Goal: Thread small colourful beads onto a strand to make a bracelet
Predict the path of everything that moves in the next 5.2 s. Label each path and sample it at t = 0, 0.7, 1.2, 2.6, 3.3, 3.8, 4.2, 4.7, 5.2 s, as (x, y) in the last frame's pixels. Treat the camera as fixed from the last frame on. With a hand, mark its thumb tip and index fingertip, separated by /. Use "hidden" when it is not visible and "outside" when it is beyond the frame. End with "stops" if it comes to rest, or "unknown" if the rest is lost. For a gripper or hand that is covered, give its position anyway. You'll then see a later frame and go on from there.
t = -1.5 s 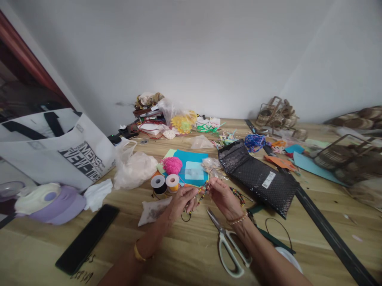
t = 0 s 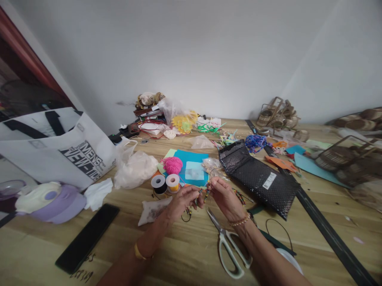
colourful beaded bracelet strand: (203, 191) (200, 196) (200, 198) (199, 200) (195, 205) (195, 202) (193, 198) (195, 197) (192, 201)
left hand: (199, 194)/(200, 196) (199, 192)/(200, 192) (202, 196)/(199, 198) (202, 200)/(202, 195) (203, 198)/(199, 203) (197, 190)/(194, 192) (192, 184)/(188, 186) (192, 186)/(189, 189) (193, 192)/(190, 196)
right hand: (213, 181)/(213, 187) (204, 188)/(205, 196) (204, 189)/(206, 194) (203, 188)/(205, 196) (200, 193)/(201, 199) (201, 189)/(199, 196) (197, 206)/(197, 203) (202, 195)/(202, 200) (204, 192)/(207, 199)

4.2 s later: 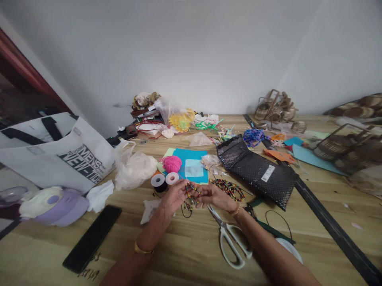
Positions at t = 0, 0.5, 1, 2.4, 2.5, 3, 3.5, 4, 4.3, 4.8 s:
colourful beaded bracelet strand: (193, 195) (194, 193) (191, 197) (195, 204) (195, 204) (197, 205) (198, 201) (202, 204) (202, 203) (200, 206)
left hand: (190, 181)/(187, 183) (191, 183)/(189, 186) (192, 188)/(189, 193) (203, 195)/(199, 200) (203, 195)/(199, 201) (204, 197)/(199, 202) (204, 198)/(199, 198) (200, 200)/(207, 197) (200, 202)/(205, 202) (203, 203)/(200, 205)
right hand: (196, 202)/(196, 199) (201, 191)/(201, 196) (203, 188)/(206, 195) (199, 194)/(202, 196) (200, 194)/(201, 196) (201, 194)/(202, 198) (199, 193)/(202, 198) (200, 200)/(206, 203) (200, 202)/(206, 205) (201, 199)/(204, 201)

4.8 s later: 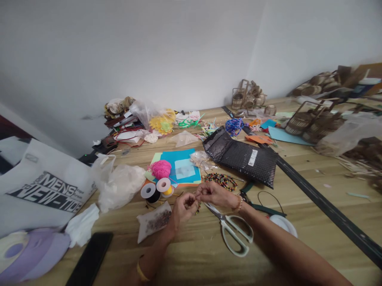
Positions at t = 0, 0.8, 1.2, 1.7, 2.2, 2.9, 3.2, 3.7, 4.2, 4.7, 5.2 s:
colourful beaded bracelet strand: (197, 207) (194, 209) (195, 205) (197, 205) (196, 204) (195, 203) (194, 199) (193, 200) stops
left hand: (199, 203)/(196, 206) (198, 199)/(197, 208) (195, 202)/(196, 199) (193, 198)/(195, 205) (192, 199)/(191, 205) (192, 197)/(190, 204) (191, 194)/(188, 201) stops

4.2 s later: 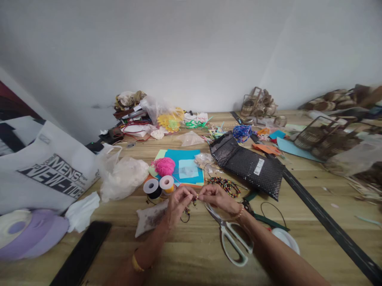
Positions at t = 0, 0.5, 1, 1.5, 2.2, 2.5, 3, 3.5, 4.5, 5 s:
colourful beaded bracelet strand: (195, 202) (195, 203) (196, 203) (196, 205) (197, 213) (198, 211) (192, 214) (192, 215) (193, 210) (194, 204)
left hand: (193, 195)/(190, 201) (195, 195)/(191, 201) (193, 195)/(191, 201) (194, 200)/(192, 204) (201, 206)/(200, 200) (201, 206)/(200, 203) (200, 204)/(197, 205) (199, 202)/(197, 202) (195, 196)/(193, 201) (195, 197)/(193, 201)

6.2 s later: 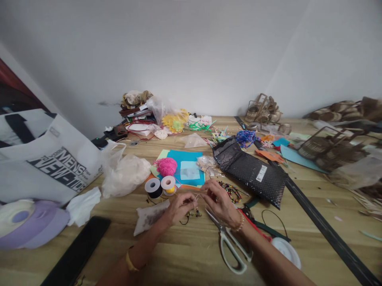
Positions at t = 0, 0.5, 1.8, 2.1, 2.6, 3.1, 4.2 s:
colourful beaded bracelet strand: (195, 212) (194, 211) (194, 206) (197, 207) (199, 209) (199, 209) (196, 205)
left hand: (198, 203)/(195, 208) (198, 202)/(193, 206) (198, 199)/(193, 203) (197, 199)/(196, 203) (198, 200)/(199, 203) (198, 200)/(198, 204) (195, 195)/(191, 200)
right hand: (202, 194)/(200, 194) (198, 199)/(196, 203) (199, 198)/(197, 202) (196, 199)/(196, 200) (198, 201)/(197, 201) (198, 202)/(197, 202) (198, 200)/(202, 201)

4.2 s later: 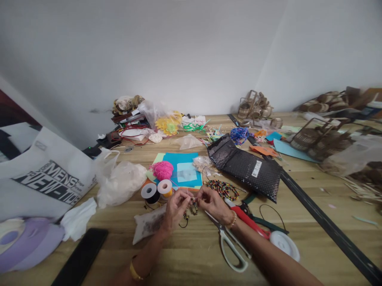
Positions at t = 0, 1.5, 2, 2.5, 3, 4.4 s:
right hand: (195, 202)/(200, 202) (194, 201)/(198, 205) (195, 202)/(197, 206) stops

